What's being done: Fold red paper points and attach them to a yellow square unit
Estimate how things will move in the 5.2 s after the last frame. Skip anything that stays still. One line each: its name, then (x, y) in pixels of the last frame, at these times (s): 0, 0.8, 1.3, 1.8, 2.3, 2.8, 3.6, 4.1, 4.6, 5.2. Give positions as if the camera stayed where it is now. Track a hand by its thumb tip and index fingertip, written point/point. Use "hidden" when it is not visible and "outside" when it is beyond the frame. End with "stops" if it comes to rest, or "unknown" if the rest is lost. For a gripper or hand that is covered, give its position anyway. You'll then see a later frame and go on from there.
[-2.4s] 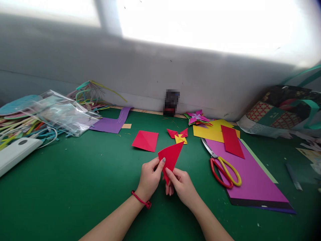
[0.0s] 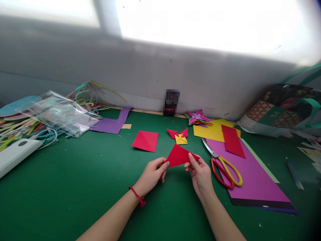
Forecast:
red folded paper triangle: (180, 157) (171, 167) (175, 175) (170, 158) (172, 167) (165, 158) (168, 164) stops
left hand: (169, 163)/(172, 166) (166, 160)/(168, 169) (167, 162)/(169, 162) (162, 157)/(162, 153) (170, 163)/(173, 159) (164, 158)/(165, 166) (168, 162)/(171, 163) (168, 161)/(172, 164) (173, 163)/(175, 168) (171, 163)/(174, 169)
right hand: (191, 156)/(189, 156) (182, 159)/(186, 146) (182, 161)/(178, 150) (179, 163)/(176, 165) (179, 162)/(174, 164) (174, 171)/(172, 163) (176, 172)/(172, 168) (174, 166)/(175, 170) (175, 165)/(177, 171) (175, 165)/(177, 172)

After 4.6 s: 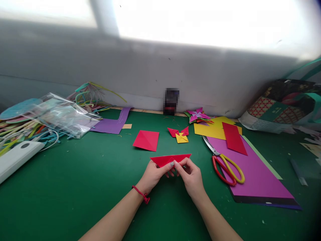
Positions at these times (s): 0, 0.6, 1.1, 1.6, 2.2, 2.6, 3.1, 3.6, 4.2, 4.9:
red folded paper triangle: (171, 160) (171, 161) (171, 162) (173, 161) (174, 169) stops
left hand: (174, 162)/(176, 166) (172, 162)/(175, 167) (172, 161)/(175, 167) (171, 159)/(176, 162) (172, 166)/(173, 170) (172, 164)/(172, 169) (173, 164)/(172, 169) stops
right hand: (176, 163)/(179, 170) (176, 163)/(179, 170) (176, 164)/(178, 171) (178, 163)/(181, 170) (179, 165)/(183, 170) (179, 163)/(182, 168) (178, 162)/(181, 167) (179, 161)/(184, 153) (177, 162)/(176, 168) (177, 164)/(179, 178)

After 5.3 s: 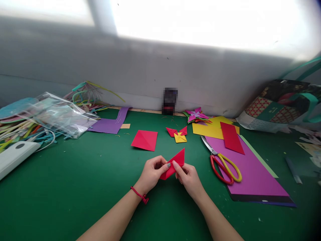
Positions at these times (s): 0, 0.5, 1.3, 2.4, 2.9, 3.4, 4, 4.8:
right hand: (175, 164)/(179, 178) (177, 162)/(179, 179) (173, 164)/(177, 179) (173, 165)/(175, 179) (171, 165)/(171, 180) (173, 164)/(174, 178) (172, 164)/(176, 177) (177, 161)/(180, 180)

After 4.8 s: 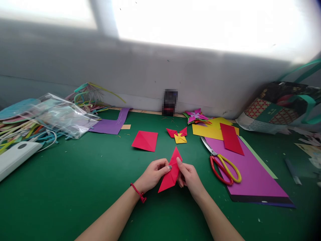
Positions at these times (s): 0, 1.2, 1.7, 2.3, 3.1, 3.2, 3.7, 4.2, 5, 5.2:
red folded paper triangle: (172, 171) (170, 168) (168, 165) (168, 164) (174, 167) (174, 167) (183, 155) (180, 155) (176, 158) (176, 158)
left hand: (171, 166)/(166, 172) (169, 163)/(165, 170) (167, 161)/(164, 168) (167, 159)/(163, 166) (174, 166)/(172, 172) (175, 167)/(172, 172) (167, 160)/(172, 160) (171, 166)/(175, 162) (172, 163)/(172, 163) (170, 161)/(171, 157)
right hand: (177, 161)/(180, 180) (174, 163)/(176, 175) (168, 168)/(170, 182) (169, 168)/(174, 185) (178, 161)/(182, 174) (178, 161)/(181, 174) (188, 154)/(187, 159) (182, 156)/(181, 158) (181, 157)/(179, 158) (181, 158)/(178, 157)

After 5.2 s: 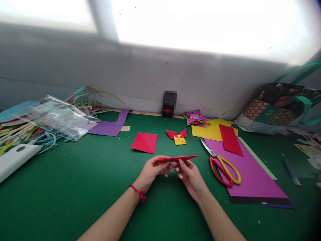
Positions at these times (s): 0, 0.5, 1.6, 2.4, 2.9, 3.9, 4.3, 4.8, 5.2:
red folded paper triangle: (176, 159) (179, 162) (164, 169) (167, 168) (173, 167) (170, 177) (162, 165) (165, 166) (165, 171)
left hand: (169, 163)/(171, 159) (169, 166)/(176, 162) (169, 163)/(170, 166) (167, 163)/(167, 159) (168, 162)/(169, 163) (167, 170)/(168, 173) (160, 160)/(161, 158) (161, 175)/(167, 174) (160, 177)/(160, 180)
right hand: (181, 160)/(178, 159) (187, 155)/(181, 151) (169, 174)/(171, 153) (173, 165)/(172, 166) (178, 162)/(181, 169) (174, 168)/(175, 173) (174, 172)/(170, 167) (175, 172)/(171, 172) (176, 177)/(172, 179)

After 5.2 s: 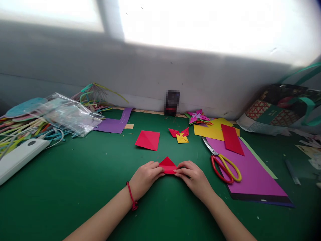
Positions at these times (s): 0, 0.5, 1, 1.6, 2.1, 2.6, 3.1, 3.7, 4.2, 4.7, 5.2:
left hand: (164, 173)/(163, 175) (163, 166)/(165, 170) (163, 163)/(162, 168) (162, 164)/(162, 170) (162, 164)/(161, 171) (161, 165)/(161, 171) (164, 172)/(167, 170) (162, 172)/(164, 174) (171, 190)/(171, 172) (174, 193)/(170, 172) (177, 189)/(170, 172)
right hand: (178, 173)/(175, 174) (176, 166)/(177, 172) (177, 165)/(176, 167) (175, 166)/(178, 171) stops

